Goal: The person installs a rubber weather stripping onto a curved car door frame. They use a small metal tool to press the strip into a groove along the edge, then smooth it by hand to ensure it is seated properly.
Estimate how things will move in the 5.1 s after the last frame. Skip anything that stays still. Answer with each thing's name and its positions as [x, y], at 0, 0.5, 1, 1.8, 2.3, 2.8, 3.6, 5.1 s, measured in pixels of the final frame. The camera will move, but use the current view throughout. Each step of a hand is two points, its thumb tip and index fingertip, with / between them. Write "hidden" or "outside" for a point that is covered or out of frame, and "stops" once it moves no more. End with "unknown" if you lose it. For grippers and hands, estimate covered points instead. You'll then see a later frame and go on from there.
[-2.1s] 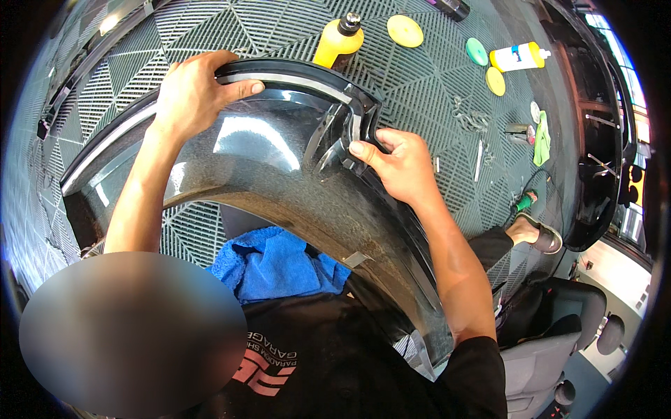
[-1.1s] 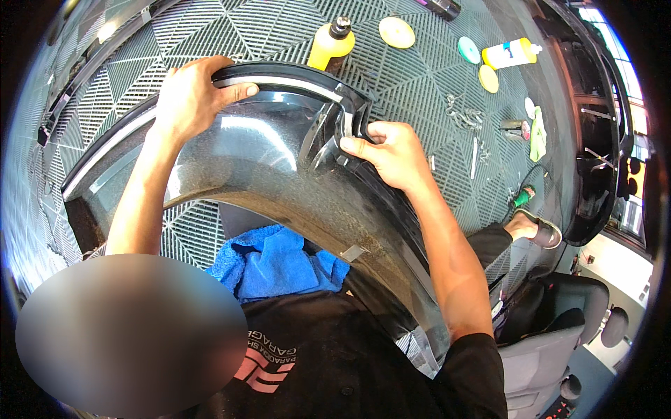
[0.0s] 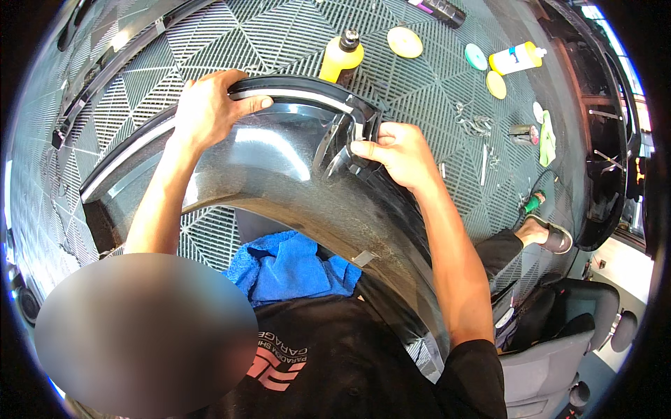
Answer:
left hand: [271, 105]/[241, 78] [270, 103]/[242, 76] [271, 104]/[240, 80] [266, 102]/[236, 73] [269, 102]/[237, 73] [267, 102]/[237, 76] [266, 102]/[236, 73] [253, 106]/[233, 80]
right hand: [353, 148]/[356, 142] [348, 123]/[376, 149] [354, 140]/[356, 133] [352, 124]/[373, 97] [347, 122]/[351, 97] [352, 97]/[360, 100] [348, 106]/[354, 98] [417, 70]/[418, 95]

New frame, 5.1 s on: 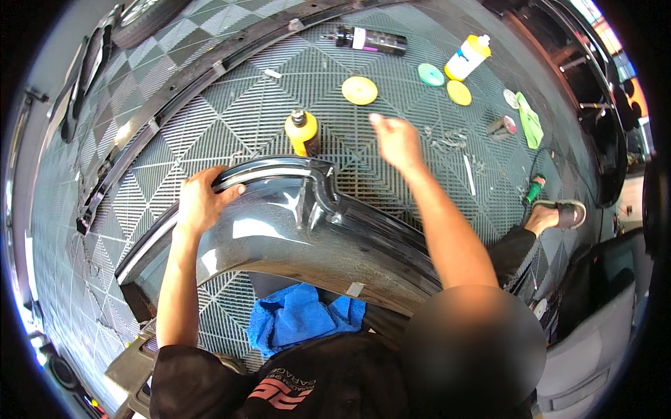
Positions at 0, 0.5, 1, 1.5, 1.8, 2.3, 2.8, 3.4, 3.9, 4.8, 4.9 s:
left hand: [245, 189]/[225, 169] [241, 191]/[229, 167] [258, 188]/[246, 160] [261, 186]/[248, 156] [260, 186]/[249, 158] [261, 186]/[250, 161] [259, 185]/[247, 159] stops
right hand: [374, 116]/[384, 138] [333, 150]/[332, 140] [329, 176]/[328, 171] [319, 154]/[333, 163] [334, 172]/[326, 162] [320, 155]/[331, 164] [335, 173]/[334, 158] [333, 163]/[335, 159] [334, 170]/[333, 156] stops

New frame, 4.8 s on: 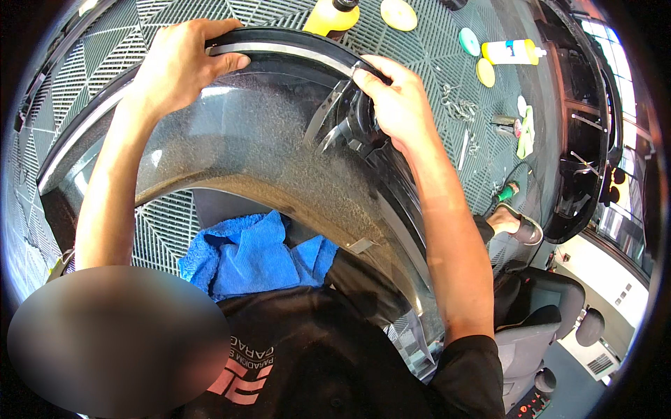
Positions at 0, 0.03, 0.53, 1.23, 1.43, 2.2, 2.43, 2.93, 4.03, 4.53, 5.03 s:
left hand: [245, 62]/[233, 24] [245, 62]/[234, 23] [245, 59]/[234, 21] [242, 58]/[230, 21] [242, 59]/[230, 21] [245, 59]/[232, 23] [241, 59]/[229, 23] [240, 59]/[228, 23] [261, 57]/[251, 25] [300, 57]/[289, 23] [330, 53]/[318, 46]
right hand: [353, 74]/[354, 62] [353, 74]/[354, 62] [351, 68]/[353, 59] [363, 55]/[349, 61] [350, 72]/[345, 74] [335, 61]/[358, 83] [365, 49]/[349, 66] [345, 63]/[346, 70] [329, 66]/[344, 73] [364, 25]/[335, 55] [341, 64]/[326, 43]

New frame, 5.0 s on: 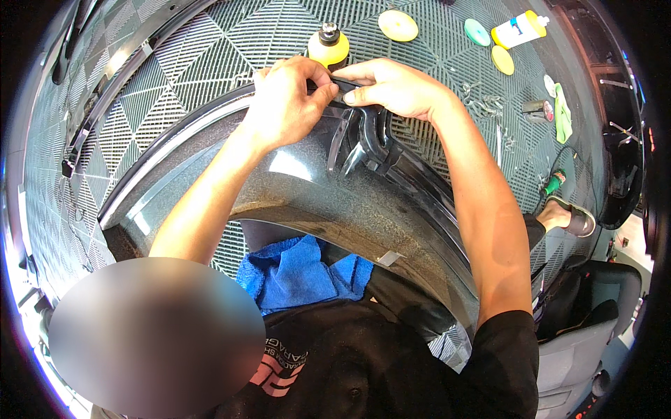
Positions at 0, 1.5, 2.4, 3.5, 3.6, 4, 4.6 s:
grey adhesive tape strip: [335, 94] [321, 86] [325, 88] [325, 85] [323, 86] [319, 85] [314, 83]
left hand: [331, 89]/[320, 85] [320, 70]/[310, 77] [317, 66]/[310, 75] [317, 62]/[310, 72] [317, 61]/[311, 71] [313, 62]/[309, 70] [319, 103]/[320, 62]
right hand: [345, 97]/[330, 79] [314, 102]/[333, 87] [320, 91]/[345, 100] [324, 99]/[322, 81] [325, 105]/[324, 81] [311, 97]/[342, 94] [332, 54]/[326, 77]

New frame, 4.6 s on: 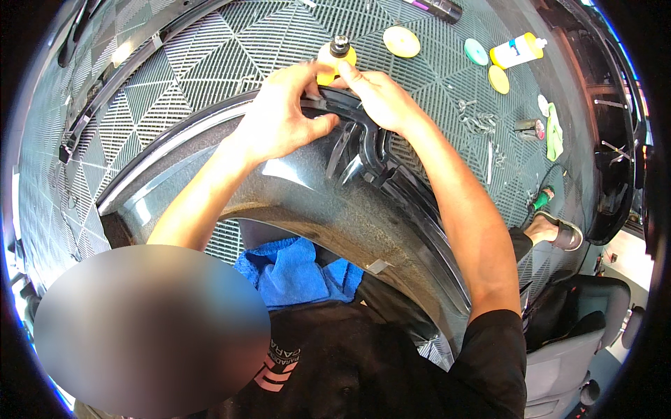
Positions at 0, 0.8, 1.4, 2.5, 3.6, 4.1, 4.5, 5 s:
black car fender panel: [307, 181] [305, 183] [303, 182] [304, 182] [303, 179] [308, 180] [324, 184] [320, 181]
grey adhesive tape strip: [321, 92] [305, 91] [299, 82] [307, 84] [291, 67] [297, 78] [343, 109] [339, 109]
left hand: [324, 111]/[329, 73] [309, 99]/[306, 90] [306, 91]/[301, 83] [305, 83]/[303, 80] [300, 70]/[301, 76] [301, 80]/[304, 72] [345, 115]/[327, 100] [336, 122]/[318, 124]
right hand: [340, 66]/[331, 86] [324, 108]/[318, 89] [318, 102]/[337, 99] [313, 111]/[325, 94] [301, 106]/[332, 100] [316, 122]/[331, 83] [351, 126]/[357, 90] [350, 114]/[340, 93]

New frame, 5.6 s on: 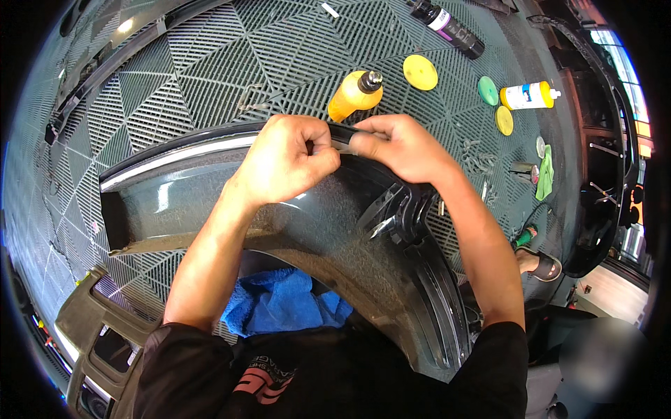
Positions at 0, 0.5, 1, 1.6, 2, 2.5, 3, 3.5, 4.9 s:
grey adhesive tape strip: [340, 148] [338, 146] [339, 145] [329, 142] [335, 148] [332, 145] [328, 147] [324, 144] [327, 139]
left hand: [329, 155]/[311, 160] [323, 148]/[307, 156] [328, 135]/[307, 150] [328, 136]/[312, 151] [327, 133]/[304, 149] [325, 128]/[299, 143] [327, 129]/[308, 145] [325, 125]/[301, 141] [326, 119]/[304, 136]
right hand: [350, 147]/[350, 135] [344, 153]/[355, 140] [351, 152]/[340, 128] [333, 145]/[352, 142] [346, 165]/[339, 136] [346, 142]/[347, 143] [337, 159]/[340, 141] [331, 147]/[362, 151] [339, 150]/[330, 132]

